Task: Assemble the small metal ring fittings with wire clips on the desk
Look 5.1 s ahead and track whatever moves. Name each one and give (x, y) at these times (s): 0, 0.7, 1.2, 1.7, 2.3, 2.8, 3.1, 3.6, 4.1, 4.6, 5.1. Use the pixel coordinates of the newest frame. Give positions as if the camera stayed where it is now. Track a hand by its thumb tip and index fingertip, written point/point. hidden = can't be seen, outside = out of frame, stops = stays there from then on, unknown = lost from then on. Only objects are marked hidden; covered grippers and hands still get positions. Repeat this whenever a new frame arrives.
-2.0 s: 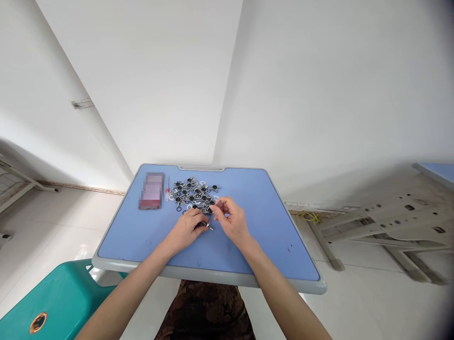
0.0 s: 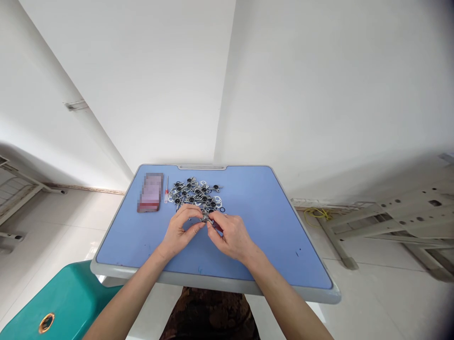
small metal ring fitting with stem: (206, 218) (203, 215) (202, 214) (202, 215) (204, 216) (200, 216) (198, 216) (199, 215) (205, 223) (206, 227) (206, 228)
small red-handled screwdriver: (215, 225) hidden hidden hidden hidden (212, 219) (212, 217) (212, 216) (227, 209) (210, 220) (209, 220)
left hand: (203, 223)/(203, 219) (197, 216)/(202, 217) (195, 215)/(200, 215) (195, 215)/(202, 214) (200, 219)/(205, 216) (200, 219)/(203, 215) (199, 219)/(203, 213) (202, 218)/(203, 212) (208, 227)/(210, 221) (208, 232)/(212, 225) (209, 231)/(210, 224)
right hand: (210, 223)/(210, 226) (208, 221)/(207, 221) (208, 219)/(205, 214) (207, 219)/(205, 222) (209, 219)/(208, 226) (207, 216)/(206, 226) (205, 215)/(207, 225) (206, 214)/(206, 224) (224, 202)/(221, 205) (210, 216)/(206, 214) (207, 219)/(202, 219)

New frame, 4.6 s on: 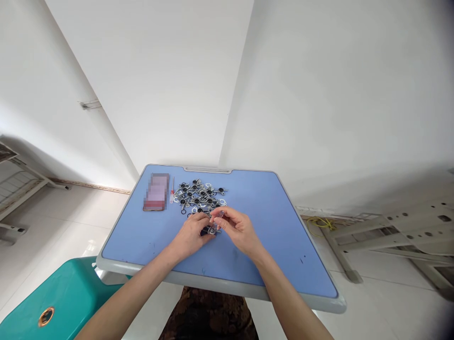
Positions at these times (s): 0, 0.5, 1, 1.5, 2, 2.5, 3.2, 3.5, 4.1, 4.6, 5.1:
small red-handled screwdriver: (216, 222) (214, 222) (212, 223) (212, 223) (213, 220) (228, 213) (225, 211) stops
right hand: (216, 217)/(212, 216) (213, 220)/(208, 220) (214, 223)/(203, 217) (213, 224)/(204, 222) (219, 219)/(210, 210) (233, 209)/(232, 201) (228, 211)/(225, 203) (228, 212)/(223, 204) (227, 213)/(221, 206) (221, 216)/(214, 206) (222, 212)/(217, 204)

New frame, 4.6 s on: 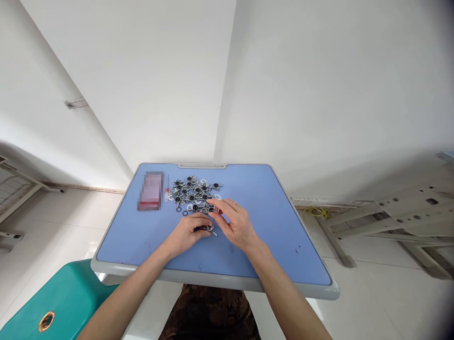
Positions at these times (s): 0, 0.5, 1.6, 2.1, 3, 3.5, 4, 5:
small red-handled screwdriver: (217, 212) (219, 210) (214, 221) (213, 223) (214, 217) (213, 216) (215, 214) (215, 218)
right hand: (215, 211)/(207, 202) (216, 208)/(211, 200) (212, 215)/(212, 218) (215, 216)/(204, 213) (213, 214)/(211, 213) (216, 213)/(206, 205) stops

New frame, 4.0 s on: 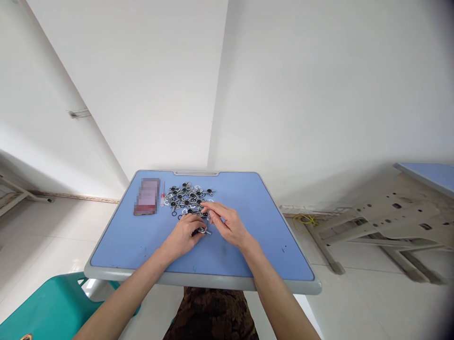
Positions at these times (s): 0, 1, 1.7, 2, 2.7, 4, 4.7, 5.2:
right hand: (211, 213)/(201, 205) (210, 213)/(201, 207) (205, 214)/(201, 210) (204, 213)/(201, 208) (200, 206)/(198, 198) (206, 215)/(199, 209) (205, 211)/(211, 215) (207, 209)/(209, 211)

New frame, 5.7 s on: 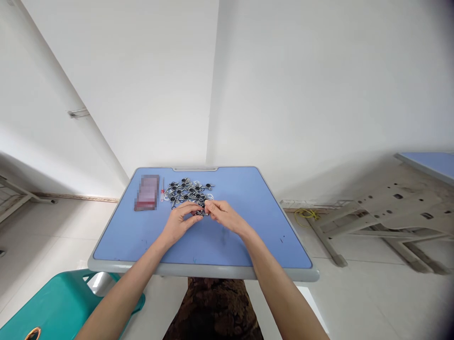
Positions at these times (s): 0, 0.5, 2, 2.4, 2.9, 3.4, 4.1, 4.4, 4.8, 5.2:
small red-handled screwdriver: hidden hidden (214, 218) (214, 218) (215, 219) (218, 227) (207, 213) stops
right hand: (207, 199)/(210, 214) (201, 211)/(209, 218) (202, 209)/(211, 213) (201, 205)/(208, 213) (199, 207)/(206, 215) (200, 207)/(206, 212) (197, 212)/(200, 218) (199, 215)/(197, 215) (200, 215)/(196, 211) (201, 214)/(196, 209)

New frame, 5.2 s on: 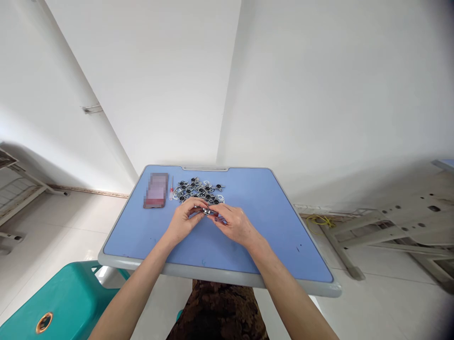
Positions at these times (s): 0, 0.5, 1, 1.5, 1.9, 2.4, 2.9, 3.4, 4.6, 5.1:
small red-handled screwdriver: (220, 219) (219, 220) (224, 207) (223, 209) (223, 209) (233, 205) (242, 211) (229, 218) stops
right hand: (211, 216)/(206, 211) (210, 218)/(205, 213) (210, 206)/(214, 213) (210, 208)/(215, 217) (209, 209)/(211, 215) (218, 205)/(220, 207) (232, 216)/(234, 217) (218, 217)/(220, 222) (219, 215)/(219, 222) (218, 216)/(216, 220)

